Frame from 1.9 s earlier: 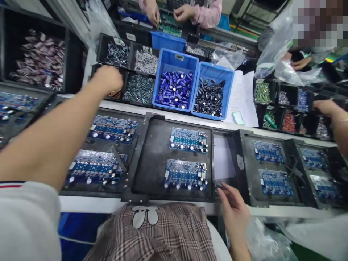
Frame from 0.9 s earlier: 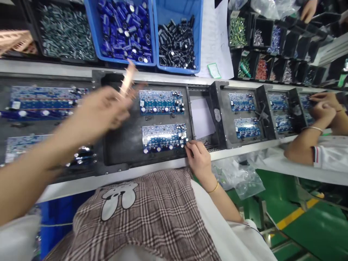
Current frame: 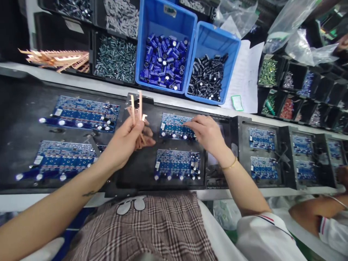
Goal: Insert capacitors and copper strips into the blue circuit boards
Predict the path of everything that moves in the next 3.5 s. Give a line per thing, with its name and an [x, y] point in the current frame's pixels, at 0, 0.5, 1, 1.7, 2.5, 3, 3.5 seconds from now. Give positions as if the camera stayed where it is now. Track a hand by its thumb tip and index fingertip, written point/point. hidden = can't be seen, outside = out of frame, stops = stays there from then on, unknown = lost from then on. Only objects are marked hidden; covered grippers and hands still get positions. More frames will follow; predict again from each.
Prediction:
bunch of copper strips: [138, 112] [150, 126] [150, 119] [149, 129] [154, 148] [167, 161] [142, 146]
copper strip: hidden hidden hidden hidden [167, 150] [180, 167] [174, 170]
left hand: [148, 124]/[150, 124] [160, 135]/[155, 141] [155, 129]/[158, 136] [154, 138]/[149, 144] [155, 157]/[155, 160] [170, 172]/[166, 177] [143, 157]/[145, 157]
right hand: [190, 127]/[181, 127] [177, 133]/[172, 128] [194, 132]/[183, 132] [190, 132]/[181, 133] [173, 164]/[166, 162] [182, 170]/[179, 161] [185, 175]/[176, 172]

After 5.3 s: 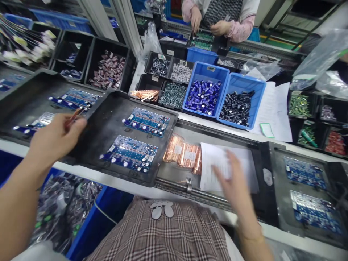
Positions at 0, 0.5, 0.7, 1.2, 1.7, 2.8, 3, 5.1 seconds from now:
bunch of copper strips: [74, 117] [208, 163] [215, 164] [201, 147] [195, 144] [206, 159] [195, 151] hidden
black tray with two blue circuit boards: [128, 138] [152, 136] stops
black tray with two blue circuit boards: [304, 192] [274, 178] [243, 169] [212, 153] stops
left hand: [92, 122]/[86, 125] [212, 167]/[204, 170] [217, 168]/[211, 173] [206, 152]/[199, 155] [201, 151]/[200, 156] [204, 164]/[201, 168] [197, 159]/[194, 160] unknown
right hand: [213, 170]/[227, 152] [236, 181]/[241, 173] [226, 175]/[223, 166] [219, 140]/[213, 140] [214, 148]/[206, 148] [217, 171]/[209, 170] [220, 174]/[211, 172] [213, 180]/[205, 176]

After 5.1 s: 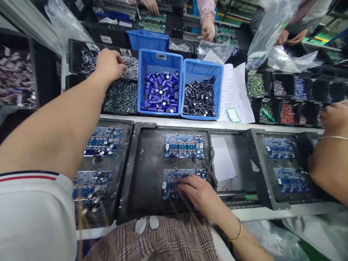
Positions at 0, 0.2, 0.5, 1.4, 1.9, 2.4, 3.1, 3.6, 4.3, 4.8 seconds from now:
handful of black capacitors: hidden hidden hidden hidden hidden hidden hidden hidden [198, 93] [170, 166]
right hand: [186, 190]/[177, 188] [187, 178]/[177, 176] [194, 128]/[196, 114] [208, 141]/[202, 133] [204, 140]/[203, 139] [204, 139]/[203, 139] [214, 172]/[208, 168] [213, 179]/[209, 176] [212, 177]/[210, 179] [211, 177]/[209, 179]

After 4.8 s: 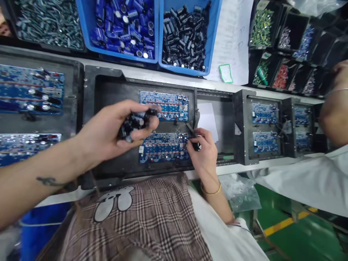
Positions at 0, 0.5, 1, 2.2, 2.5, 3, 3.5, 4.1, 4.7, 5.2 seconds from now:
handful of black capacitors: [135, 123] [155, 150] [149, 142] [150, 141] [155, 144] [154, 144] [152, 141] [153, 144] [152, 145] [151, 160]
left hand: [149, 110]/[159, 113] [173, 144]/[173, 140] [166, 136]/[168, 134] [161, 124]/[162, 131] [160, 130]/[167, 133] [161, 129]/[163, 130] [159, 129]/[164, 129] [162, 132]/[168, 136] [163, 127]/[167, 131] [165, 148]/[167, 149]
right hand: [192, 141]/[190, 143] [190, 141]/[186, 143] [177, 122]/[169, 119] [168, 117]/[161, 111] [173, 120]/[170, 119] [171, 118]/[171, 118] [168, 120]/[168, 118] [180, 112]/[176, 111] [167, 129]/[164, 123] [176, 125]/[177, 124]

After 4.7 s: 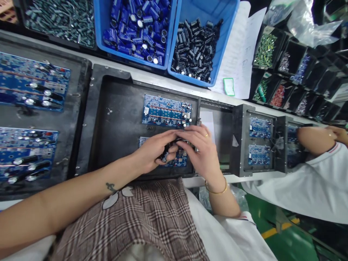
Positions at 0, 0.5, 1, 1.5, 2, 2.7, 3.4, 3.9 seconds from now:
handful of black capacitors: [167, 150] [167, 165] [158, 165] [156, 167] [159, 198] [160, 190] [163, 191] [165, 187]
left hand: [179, 134]/[182, 137] [182, 155]/[183, 155] [169, 151]/[171, 155] [168, 149]/[168, 156] [179, 184]/[180, 186] [174, 166]/[175, 183] [175, 181]/[179, 187] [175, 170]/[172, 187]
right hand: [184, 136]/[181, 130] [191, 132]/[191, 131] [191, 124]/[194, 126] [185, 138]/[181, 132] [184, 158]/[182, 156] [179, 171]/[175, 161] [181, 169]/[180, 164] [180, 173]/[176, 163]

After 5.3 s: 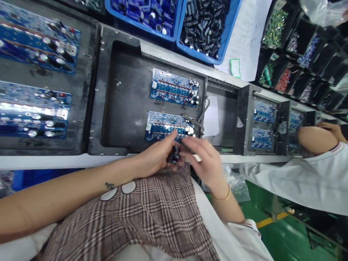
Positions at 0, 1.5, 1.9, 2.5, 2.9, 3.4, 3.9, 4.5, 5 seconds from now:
handful of blue capacitors: hidden outside [160, 21] [165, 120] [168, 121] [164, 133] [161, 128] [158, 128] [152, 122]
blue capacitor: hidden hidden hidden hidden [189, 104] [191, 97] [185, 99] hidden hidden
left hand: [181, 130]/[185, 151] outside/[181, 3] [170, 34]/[174, 44] [176, 110]/[173, 117] [179, 117]/[176, 122] [173, 112]/[178, 128] [170, 108]/[172, 118] [165, 111]/[171, 113] [159, 108]/[160, 111]
right hand: [186, 151]/[181, 142] [208, 143]/[208, 141] [207, 143]/[202, 140] [175, 130]/[172, 119] [191, 110]/[183, 101] [193, 99]/[188, 100] [193, 99]/[186, 101] [176, 100]/[172, 98] [173, 99]/[170, 94]

